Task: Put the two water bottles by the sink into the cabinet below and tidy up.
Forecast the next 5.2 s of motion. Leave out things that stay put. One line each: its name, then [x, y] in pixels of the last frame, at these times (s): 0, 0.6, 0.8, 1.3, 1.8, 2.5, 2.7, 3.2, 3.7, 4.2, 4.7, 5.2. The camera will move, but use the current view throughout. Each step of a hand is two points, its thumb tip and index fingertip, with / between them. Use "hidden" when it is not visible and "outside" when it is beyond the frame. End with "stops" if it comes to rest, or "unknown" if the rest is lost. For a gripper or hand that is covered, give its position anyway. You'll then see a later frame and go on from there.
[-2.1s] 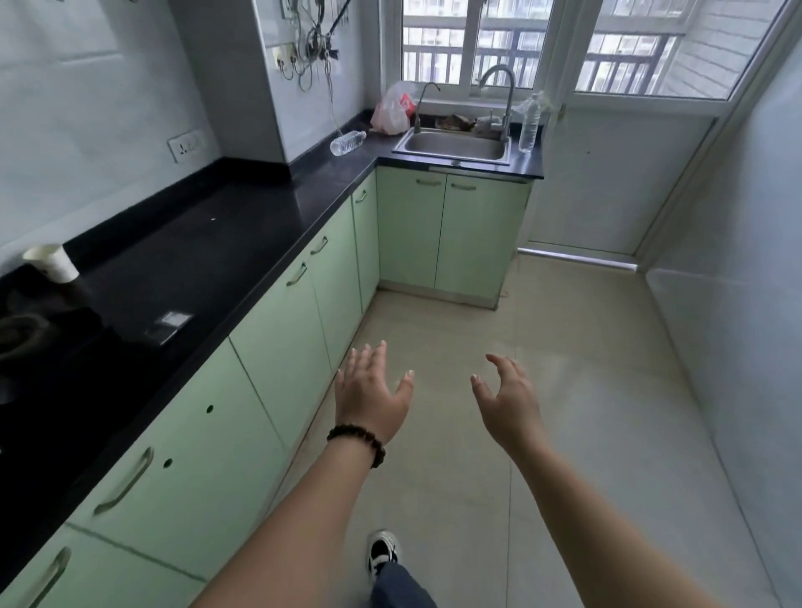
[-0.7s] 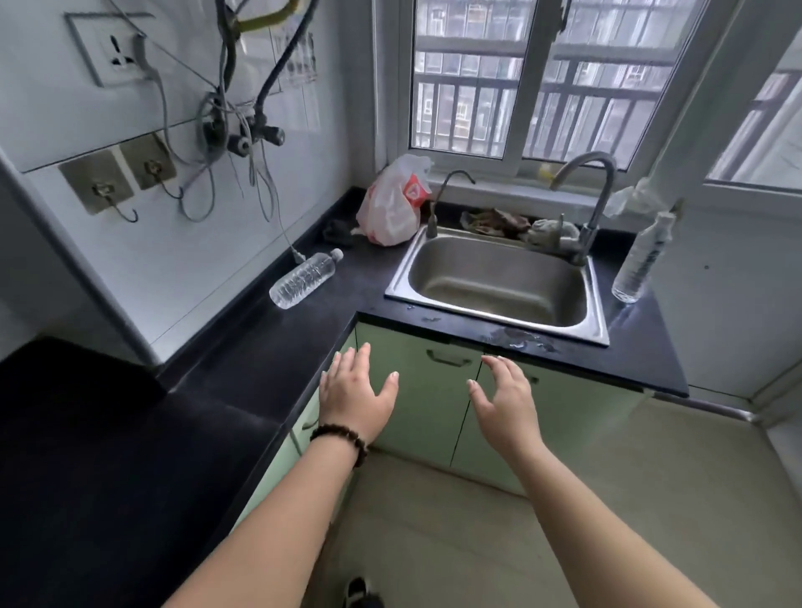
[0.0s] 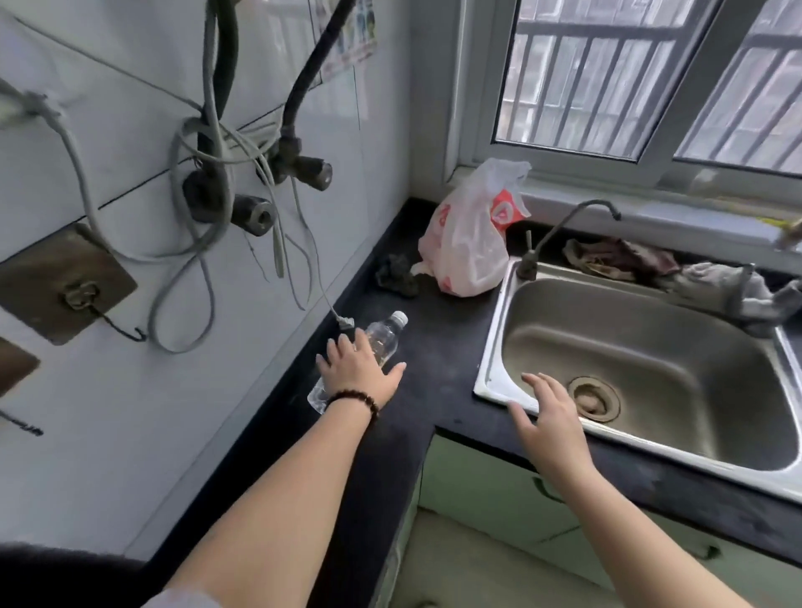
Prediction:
clear water bottle with white cap: [361, 360] [416, 338] [498, 332] [740, 381] outside outside outside outside hidden hidden hidden hidden
left hand: [402, 361]/[356, 329] [430, 363]/[392, 348] [509, 360]/[472, 341] [771, 416]/[713, 382] outside outside outside outside unknown
right hand: [510, 403]/[521, 377] [534, 385]/[545, 359] [603, 394]/[618, 370] outside outside outside outside outside unknown

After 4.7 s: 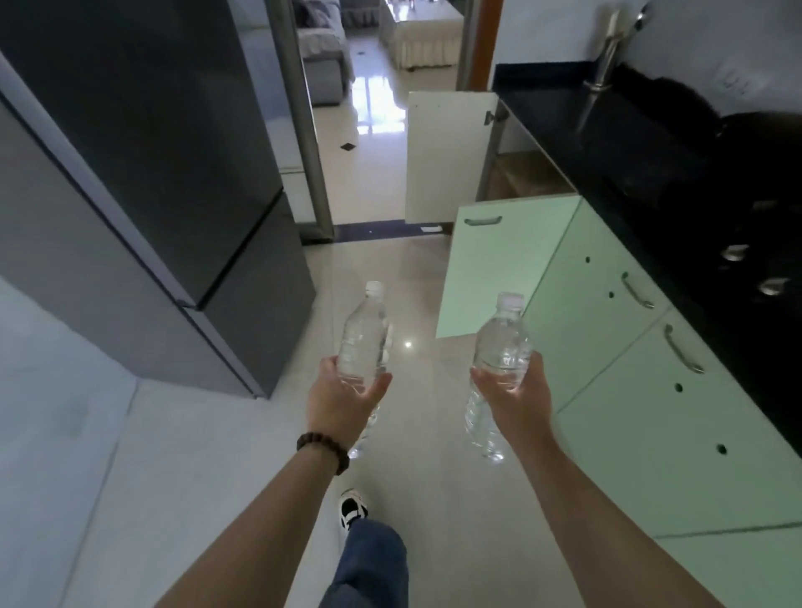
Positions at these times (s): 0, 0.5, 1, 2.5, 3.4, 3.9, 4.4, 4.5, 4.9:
clear water bottle with white cap: [362, 362] [346, 214] [405, 127] [518, 177] [536, 175] [534, 173] stops
clear water bottle with white cap: [497, 376] [427, 203] [455, 127] [525, 194] [533, 178] [542, 181] [533, 171] [536, 173] [542, 178]
clear water bottle with white cap: hidden hidden hidden hidden hidden [561, 185] [558, 186] [559, 188] [567, 201]
left hand: [391, 373]/[353, 364] [361, 215]/[337, 211] [415, 127]/[399, 125] [518, 180]/[513, 181] [538, 175]/[548, 177] [537, 169]/[547, 173] [529, 176]/[545, 162] [528, 188]/[545, 168] [534, 191]/[550, 177]
right hand: [471, 368]/[504, 357] [409, 193]/[437, 192] [444, 121]/[463, 118] [526, 190]/[531, 193] [540, 164]/[549, 169] [547, 161]/[558, 172] [545, 186]/[565, 178] [540, 190]/[561, 183] [552, 205]/[570, 197]

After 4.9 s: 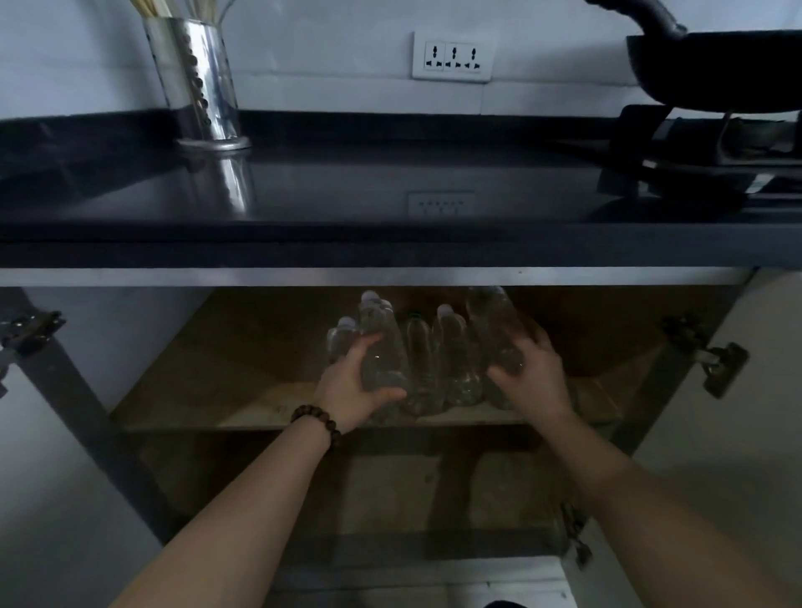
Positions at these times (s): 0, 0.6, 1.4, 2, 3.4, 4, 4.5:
clear water bottle with white cap: [382, 347] [415, 338] [457, 337] [497, 343] [487, 329] [480, 330] [486, 333]
clear water bottle with white cap: [497, 332] [522, 336] [540, 337] [566, 325] stops
clear water bottle with white cap: [374, 364] [374, 364] [374, 364] [374, 364] [374, 364] [374, 364] [394, 348]
clear bottle with dark green cap: [421, 364] hidden hidden hidden [458, 346] [446, 332] [437, 353]
clear water bottle with white cap: [457, 355] [457, 355] [457, 355] [547, 353] [511, 333] stops
left hand: [405, 386]/[382, 331] [450, 378]/[439, 329] [475, 383]/[467, 328] [517, 388]/[499, 320] [484, 392]/[470, 325] [480, 384]/[465, 321] [436, 395]/[414, 354]
right hand: [489, 366]/[498, 321] [508, 375]/[518, 336] [530, 381]/[534, 343] [561, 364]/[548, 332] [489, 403]/[531, 352] [475, 361]/[482, 338] [489, 368]/[495, 332]

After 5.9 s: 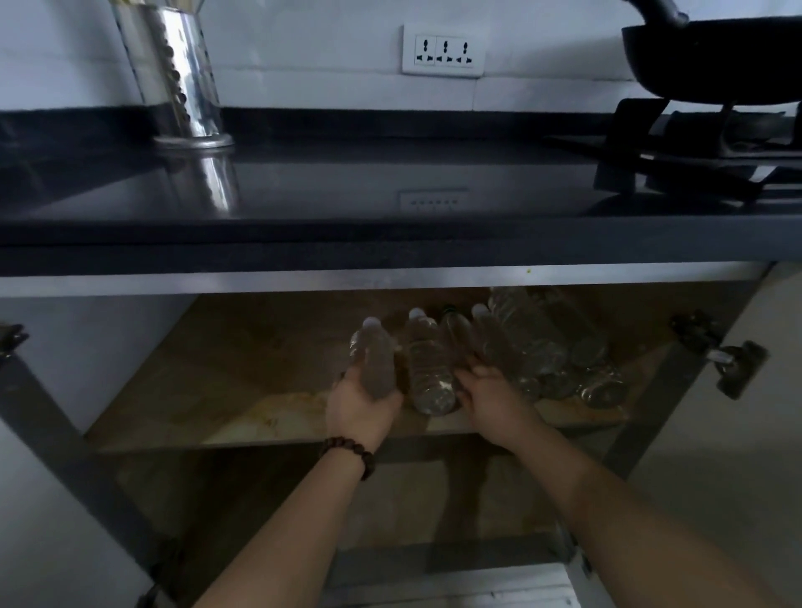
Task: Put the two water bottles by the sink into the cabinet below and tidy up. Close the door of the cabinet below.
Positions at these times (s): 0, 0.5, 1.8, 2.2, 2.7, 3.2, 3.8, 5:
clear water bottle with white cap: [372, 364] [486, 323] [488, 335] [488, 335] [488, 335] hidden hidden hidden
clear water bottle with white cap: [429, 362] [429, 362] [427, 347] [421, 344] [425, 348] hidden hidden hidden
clear bottle with dark green cap: [465, 345] hidden [463, 361] [463, 361] [463, 361] hidden hidden hidden
left hand: [403, 382]/[383, 365] [536, 345]/[513, 332] [477, 399]/[460, 355] [459, 402]/[440, 346] [466, 392]/[429, 330] [448, 378]/[416, 341] [193, 404]/[199, 295] unknown
right hand: [454, 385]/[444, 360] [545, 360]/[535, 337] [549, 374]/[566, 332] [512, 380]/[543, 324] [483, 379]/[495, 329] [505, 386]/[520, 338] [677, 329]/[665, 217] [679, 505]/[617, 279]

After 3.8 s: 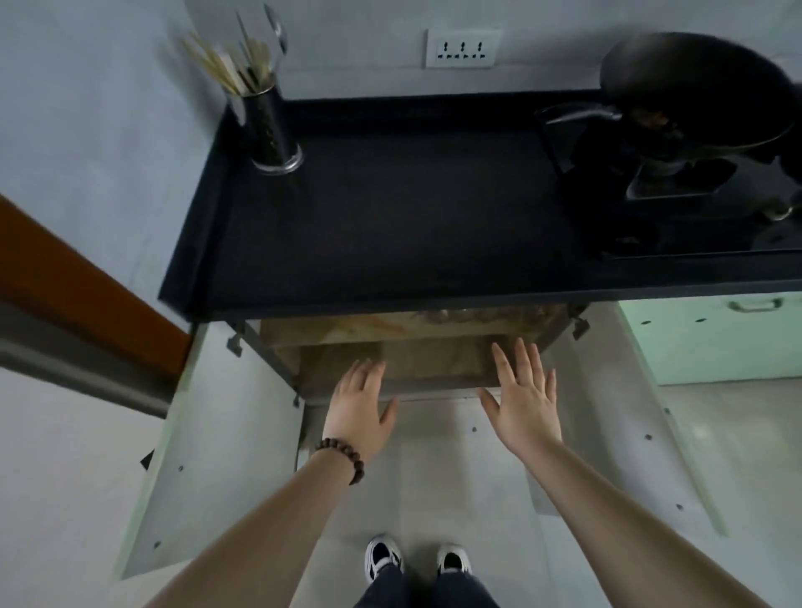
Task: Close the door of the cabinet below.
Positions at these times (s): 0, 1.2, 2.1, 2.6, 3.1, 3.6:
pale green cabinet door: [219, 445] [275, 406] [299, 383] [315, 376] [326, 376] [321, 363]
pale green cabinet door: [620, 420] [620, 420] [578, 415] [521, 368] [495, 349] [492, 329]
left hand: [395, 392]/[379, 357] [281, 479]/[248, 450] [399, 412]/[339, 388] [402, 393]/[344, 371] [396, 378]/[322, 354] [394, 342]/[338, 317]
right hand: [480, 382]/[499, 342] [465, 411]/[477, 365] [613, 468]/[619, 409] [456, 385]/[517, 355] [443, 370]/[509, 342] [421, 311]/[491, 309]

